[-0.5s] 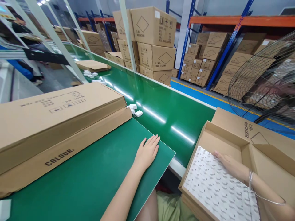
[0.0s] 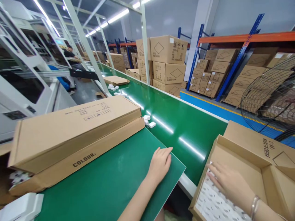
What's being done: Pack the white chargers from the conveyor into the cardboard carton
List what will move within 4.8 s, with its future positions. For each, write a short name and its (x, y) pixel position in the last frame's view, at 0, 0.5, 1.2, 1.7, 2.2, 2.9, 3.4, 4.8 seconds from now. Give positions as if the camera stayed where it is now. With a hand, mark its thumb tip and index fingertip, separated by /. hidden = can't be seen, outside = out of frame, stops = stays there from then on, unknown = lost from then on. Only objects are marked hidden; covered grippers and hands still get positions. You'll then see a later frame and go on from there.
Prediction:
stack of four white chargers: (146, 119) (146, 119) (147, 118) (159, 117) (177, 130) (182, 132) (182, 132) (199, 138)
left hand: (172, 156)/(176, 149) (180, 163)/(182, 149) (148, 147)/(151, 141) (147, 144)/(150, 139) (149, 148)/(148, 144) (148, 147)/(149, 143) stops
right hand: (208, 175)/(206, 170) (164, 152)/(165, 154) (150, 127)/(147, 116) (159, 122)/(162, 116) (170, 134)/(178, 125) (161, 138)/(156, 138) (194, 127)/(187, 123) (201, 126)/(197, 135)

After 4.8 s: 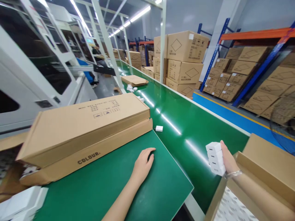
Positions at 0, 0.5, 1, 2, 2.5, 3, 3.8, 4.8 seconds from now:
stack of four white chargers: (215, 158) outside outside outside outside outside hidden hidden
white USB charger: (159, 128) (159, 128) (159, 128) (159, 128) (159, 128) (159, 128) (175, 151) outside
left hand: (152, 154)/(155, 150) (157, 163)/(159, 153) (157, 163)/(158, 152) (157, 163)/(158, 153) (157, 163)/(158, 154) (157, 163)/(158, 154) (155, 160)/(159, 152) (155, 159)/(157, 152)
right hand: (219, 141)/(211, 151) (270, 215)/outside outside (257, 213)/outside (287, 209)/(276, 212) outside (173, 153)/(172, 147) (228, 207)/(219, 198)

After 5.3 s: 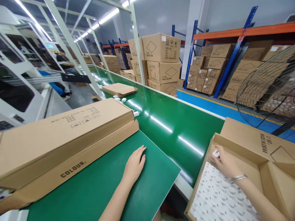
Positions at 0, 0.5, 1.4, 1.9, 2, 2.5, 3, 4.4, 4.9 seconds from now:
white USB charger: (216, 154) (211, 160) (210, 159) (210, 159) (210, 159) (210, 159) (210, 159) hidden hidden
left hand: (144, 154)/(146, 148) (145, 155)/(147, 148) (145, 155)/(147, 149) (145, 155)/(147, 149) (145, 155)/(147, 149) (145, 155)/(148, 149) (145, 155)/(148, 148) (142, 150)/(148, 145) (140, 149)/(147, 144)
right hand: (213, 154)/(213, 148) (210, 155)/(209, 156) (211, 153)/(209, 159) (210, 155)/(209, 160) (210, 155)/(209, 160) (210, 154)/(209, 159) (209, 154)/(209, 159) (155, 124)/(148, 120) (150, 123)/(152, 126)

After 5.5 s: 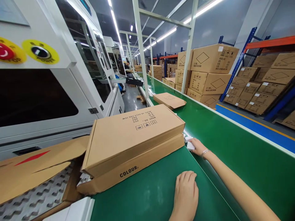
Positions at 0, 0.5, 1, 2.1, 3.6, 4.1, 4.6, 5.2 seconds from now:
stack of three white chargers: (190, 145) (190, 146) (210, 153) hidden hidden outside outside hidden
left hand: (192, 182)/(199, 176) (192, 182)/(199, 177) (192, 183)/(199, 178) (194, 186)/(196, 181) (195, 190)/(196, 182) (196, 191)/(197, 183) (196, 191)/(198, 183) (195, 187)/(199, 181)
right hand: (193, 151)/(189, 143) (197, 153)/(188, 141) (208, 158)/(200, 157) unknown

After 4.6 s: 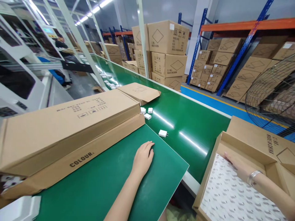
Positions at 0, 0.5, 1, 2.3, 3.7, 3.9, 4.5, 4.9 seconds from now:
white USB charger: (163, 133) (163, 133) (174, 144) (240, 173) hidden hidden hidden hidden
pair of white chargers: (146, 114) (146, 114) (146, 114) (146, 114) (149, 116) (149, 118) (212, 161) (228, 174)

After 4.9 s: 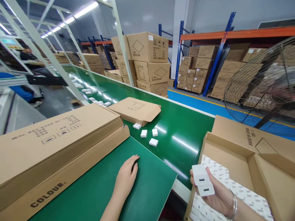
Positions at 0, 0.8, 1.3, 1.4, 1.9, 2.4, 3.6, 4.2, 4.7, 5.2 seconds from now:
stack of three white chargers: (151, 136) (151, 136) (153, 139) (153, 138) (153, 133) (150, 140) (161, 168) (215, 201) (249, 175) (246, 182)
right hand: (205, 168)/(195, 172) (225, 157)/(224, 157) (156, 148)/(156, 144) (155, 142)/(158, 139) (158, 133)/(160, 129) (152, 142)/(153, 136) (177, 146)/(174, 157) (204, 163)/(198, 177) (242, 164)/(245, 166) (238, 167)/(238, 172)

